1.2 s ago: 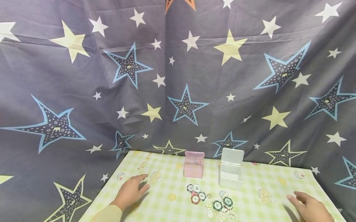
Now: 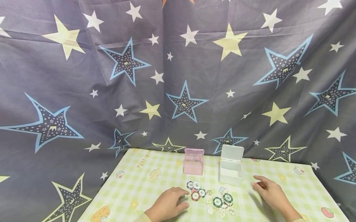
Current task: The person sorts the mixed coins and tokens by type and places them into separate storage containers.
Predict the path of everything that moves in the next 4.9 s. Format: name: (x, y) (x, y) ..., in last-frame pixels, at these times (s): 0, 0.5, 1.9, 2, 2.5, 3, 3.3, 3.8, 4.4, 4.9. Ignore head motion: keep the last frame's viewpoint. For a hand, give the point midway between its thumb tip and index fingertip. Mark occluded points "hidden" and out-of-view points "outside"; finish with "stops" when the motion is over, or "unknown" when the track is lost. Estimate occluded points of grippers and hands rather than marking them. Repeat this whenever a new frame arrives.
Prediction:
left hand: (185, 198) (194, 205) (201, 201) (201, 198) (204, 191) (207, 192) (207, 193) (206, 194) (207, 193) (205, 187)
right hand: (247, 177) (240, 173) (235, 171) stops

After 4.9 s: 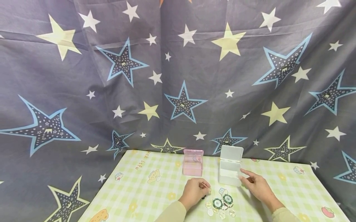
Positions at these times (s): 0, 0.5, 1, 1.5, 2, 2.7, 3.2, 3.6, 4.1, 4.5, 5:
small gold coin: (209, 189) (210, 178) (218, 172) (221, 171) hidden hidden hidden hidden hidden hidden hidden
left hand: (205, 189) (205, 177) (213, 172) (214, 171) (212, 173) (206, 178) (203, 194) (202, 202) (205, 205) stops

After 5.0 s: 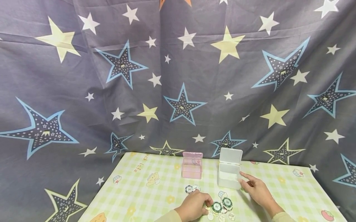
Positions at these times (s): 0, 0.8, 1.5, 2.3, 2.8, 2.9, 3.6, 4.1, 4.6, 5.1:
brass coin: (208, 208) (208, 208) (208, 208) (210, 210) (210, 209) (210, 209) (209, 210) (208, 211) (209, 209) (213, 196)
left hand: (206, 208) (205, 208) (205, 209) (205, 209) (204, 208) (204, 208) (204, 210) (203, 210) (204, 209) (209, 195)

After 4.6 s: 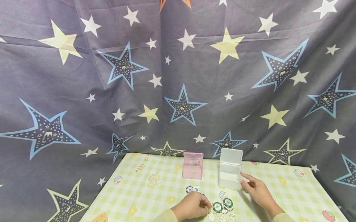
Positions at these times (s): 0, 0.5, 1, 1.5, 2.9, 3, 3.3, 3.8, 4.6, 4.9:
brass coin: (209, 209) (214, 196) (220, 178) (222, 176) hidden hidden hidden hidden hidden hidden
left hand: (204, 209) (209, 195) (216, 178) (219, 174) (209, 198) (208, 199) (206, 202) (205, 208) (206, 213) (208, 215)

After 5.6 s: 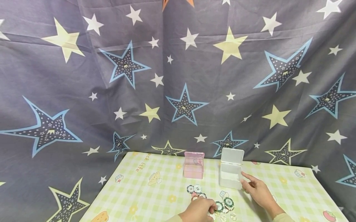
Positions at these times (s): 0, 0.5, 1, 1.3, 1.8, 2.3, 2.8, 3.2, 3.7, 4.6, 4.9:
silver coin: (212, 216) (212, 217) (212, 214) (213, 214) (213, 209) (216, 178) (221, 174) (222, 172) hidden hidden hidden
left hand: (210, 214) (209, 217) (209, 215) (209, 214) (209, 210) (212, 178) (215, 172) (216, 171) (216, 172) (212, 200) (215, 202)

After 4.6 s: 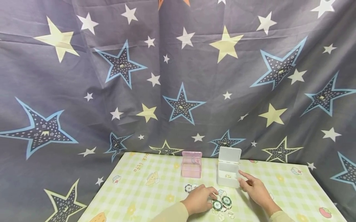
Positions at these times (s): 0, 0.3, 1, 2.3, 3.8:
pale gold coin: (215, 212) (215, 212) (215, 212) (212, 206) (209, 205)
left hand: (210, 199) (213, 200) (208, 203) (207, 206) (203, 205)

